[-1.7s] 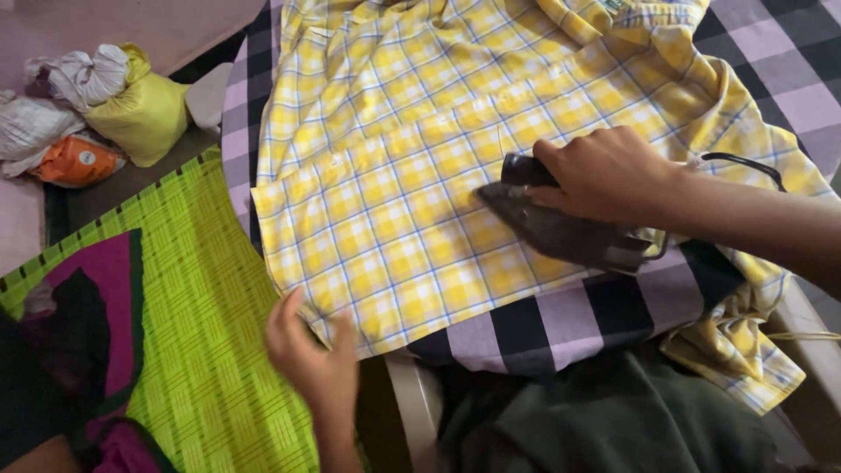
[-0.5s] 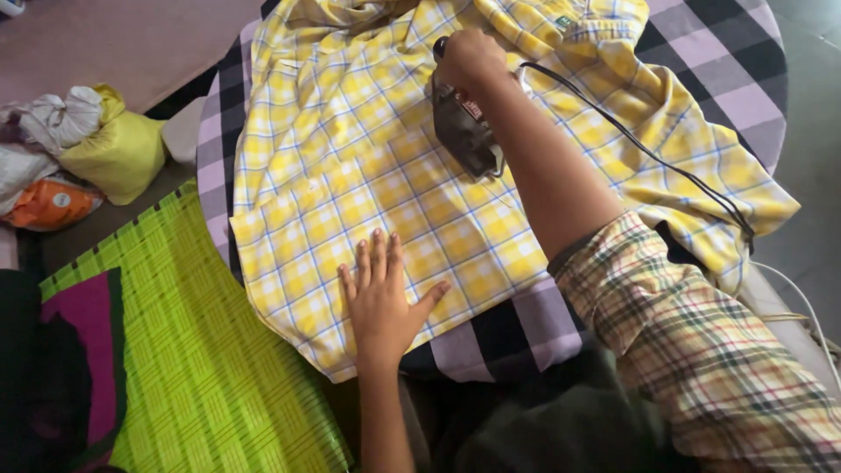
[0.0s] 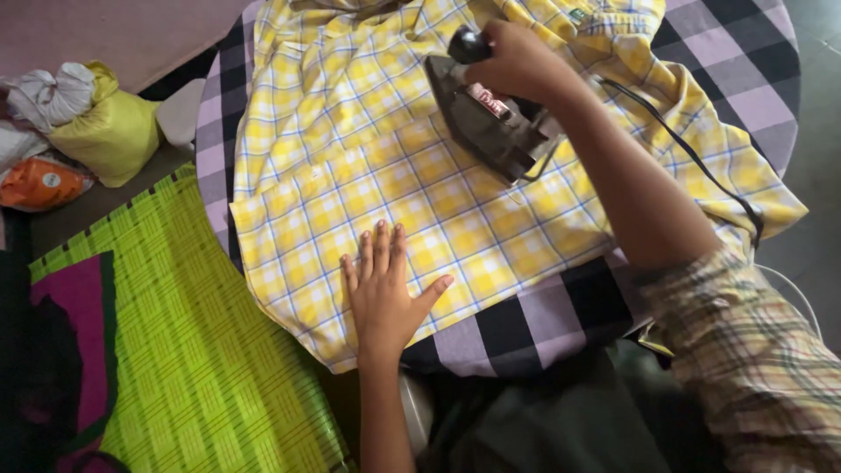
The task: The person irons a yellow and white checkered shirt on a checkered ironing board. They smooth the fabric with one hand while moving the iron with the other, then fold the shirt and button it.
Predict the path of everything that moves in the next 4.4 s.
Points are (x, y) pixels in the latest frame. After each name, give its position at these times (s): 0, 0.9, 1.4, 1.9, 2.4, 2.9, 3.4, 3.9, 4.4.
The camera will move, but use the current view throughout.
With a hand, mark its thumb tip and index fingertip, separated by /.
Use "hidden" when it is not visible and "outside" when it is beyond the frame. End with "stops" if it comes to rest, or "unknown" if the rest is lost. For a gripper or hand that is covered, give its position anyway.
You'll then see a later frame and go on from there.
yellow and white checkered shirt: (434, 177) (461, 166) (452, 165) (457, 160) (463, 158) (455, 165) (447, 162) (553, 105) (591, 111)
black electric iron: (489, 116) outside (786, 0) (787, 2) (755, 7) stops
left hand: (450, 280)/(396, 229) (443, 284)/(387, 232) (439, 284)/(383, 231) (445, 284)/(389, 234) (364, 300)/(321, 271) (304, 324)/(283, 326) (293, 327)/(283, 307) (435, 354)/(440, 323) (374, 141)/(396, 130)
right hand: (470, 73)/(482, 52) outside outside outside (783, 84)/(781, 75) (706, 183)/(714, 152) (685, 61)/(704, 42) (616, 46)/(640, 16) (582, 79)/(600, 28)

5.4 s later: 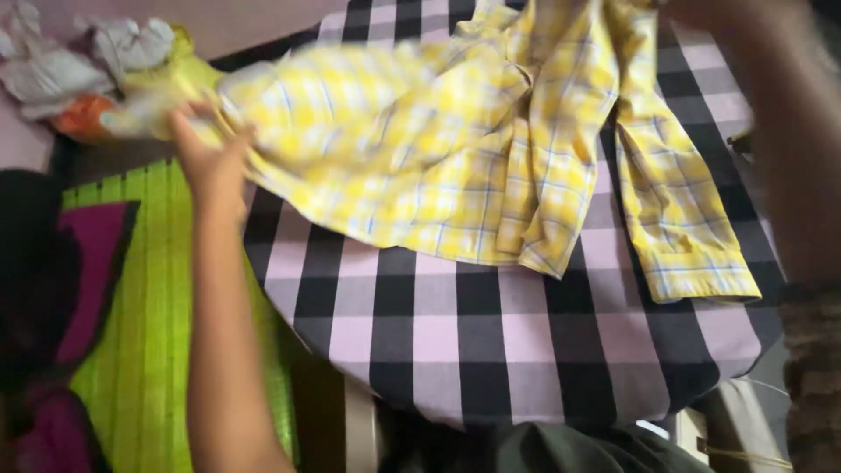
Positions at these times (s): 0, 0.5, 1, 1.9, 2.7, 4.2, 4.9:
yellow and white checkered shirt: (473, 138) (487, 160) (552, 207) (551, 193) (521, 178) (562, 185) (559, 177)
left hand: (250, 127)/(190, 99) (278, 189)/(263, 145) (429, 373)/(469, 348) (427, 261)/(401, 265) (499, 249)/(480, 209) (557, 237)/(555, 238) (547, 233)/(554, 236)
right hand: (584, 99)/(627, 28) (578, 246)/(561, 231) (752, 265)/(753, 240) (591, 249)/(585, 225) (567, 223)/(581, 209) (570, 241)/(565, 230) (563, 249)/(560, 234)

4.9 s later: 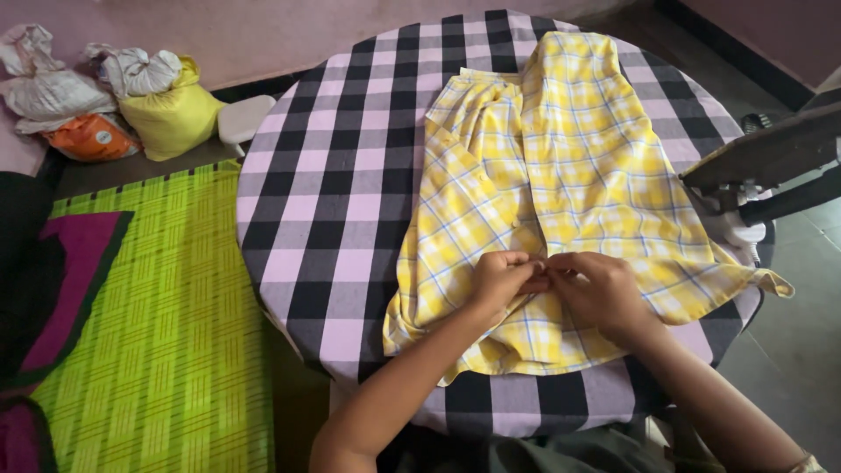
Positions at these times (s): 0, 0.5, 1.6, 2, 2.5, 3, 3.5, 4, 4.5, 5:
left hand: (538, 261)/(545, 265) (540, 260)/(545, 265) (543, 263)/(537, 263) (543, 264)/(539, 265) (542, 264)/(532, 260) (544, 266)/(537, 265) (539, 259)/(540, 262) (550, 269)/(543, 268) stops
right hand: (553, 276)/(551, 262) (554, 292)/(547, 276) (551, 273)/(552, 259) (555, 271)/(552, 259) (552, 272)/(552, 262) (554, 274)/(554, 267) (551, 272)/(553, 263) (567, 268)/(560, 269) (558, 283)/(564, 281) (566, 268)/(570, 289)

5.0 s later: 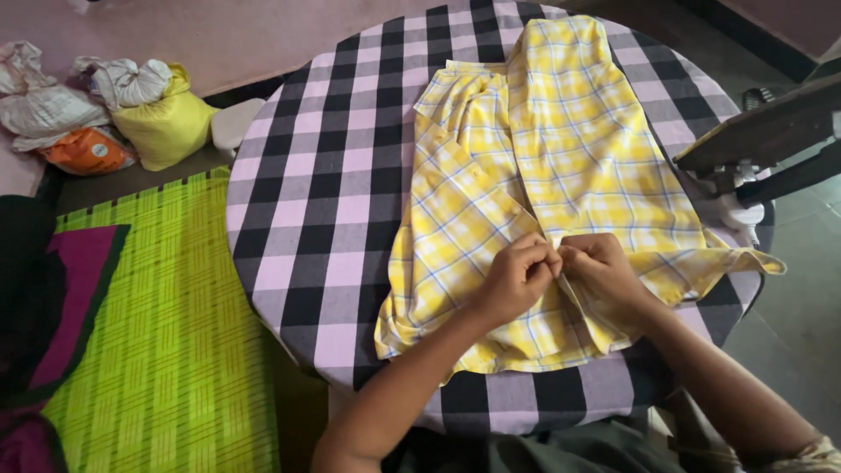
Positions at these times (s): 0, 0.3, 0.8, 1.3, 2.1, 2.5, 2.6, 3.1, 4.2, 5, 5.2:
left hand: (542, 259)/(547, 264) (553, 258)/(542, 247) (551, 260)/(542, 254) (550, 267)/(551, 258) (533, 292)/(526, 258) (473, 279)/(446, 243) (501, 258)/(485, 249) (508, 236)/(506, 237) (509, 213)/(512, 211) stops
right hand: (560, 252)/(566, 273) (561, 253)/(566, 273) (562, 254)/(567, 268) (562, 263)/(575, 284) (558, 312)/(557, 289) (582, 245)/(575, 230) (552, 229)/(559, 223) (529, 237)/(546, 229) (536, 213)/(535, 206) (524, 220)/(520, 207) (524, 219)/(521, 209)

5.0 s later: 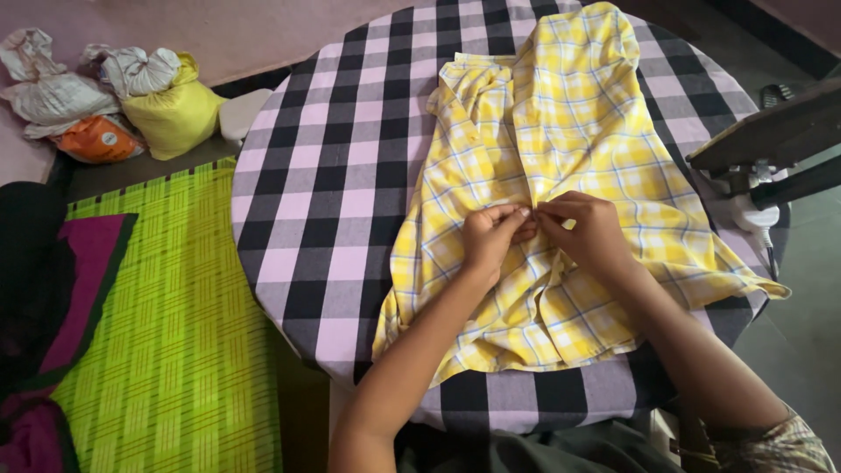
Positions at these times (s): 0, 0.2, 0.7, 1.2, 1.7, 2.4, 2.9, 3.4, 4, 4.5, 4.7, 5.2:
right hand: (543, 218)/(540, 205) (544, 217)/(540, 208) (552, 213)/(549, 214) (547, 220)/(552, 207) (543, 221)/(544, 211) (537, 223)/(542, 220) (529, 233)/(535, 218) (531, 224)/(534, 218) (536, 234)/(544, 229) (536, 234)/(544, 233) (544, 218)/(547, 220) (539, 222)/(549, 220)

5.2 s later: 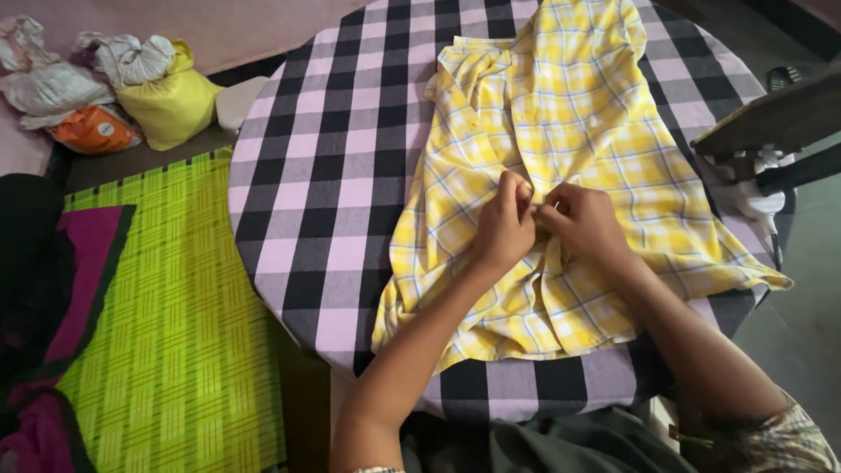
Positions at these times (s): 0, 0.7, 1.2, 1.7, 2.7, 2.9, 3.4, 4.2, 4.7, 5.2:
left hand: (533, 206)/(522, 192) (530, 199)/(514, 185) (534, 233)/(531, 217) (542, 239)/(538, 237) (510, 185)/(506, 182) (513, 182)/(507, 181) (514, 170)/(511, 174) (517, 170)/(519, 173) (517, 171)/(518, 174) (517, 177)/(521, 179)
right hand: (539, 210)/(549, 208) (539, 209)/(537, 214) (560, 235)/(565, 228) (518, 192)/(536, 185) (516, 184)/(542, 186) (531, 192)/(541, 190) (546, 161)/(549, 156) (541, 170)/(538, 164) (547, 168)/(535, 167) (536, 177)/(530, 173)

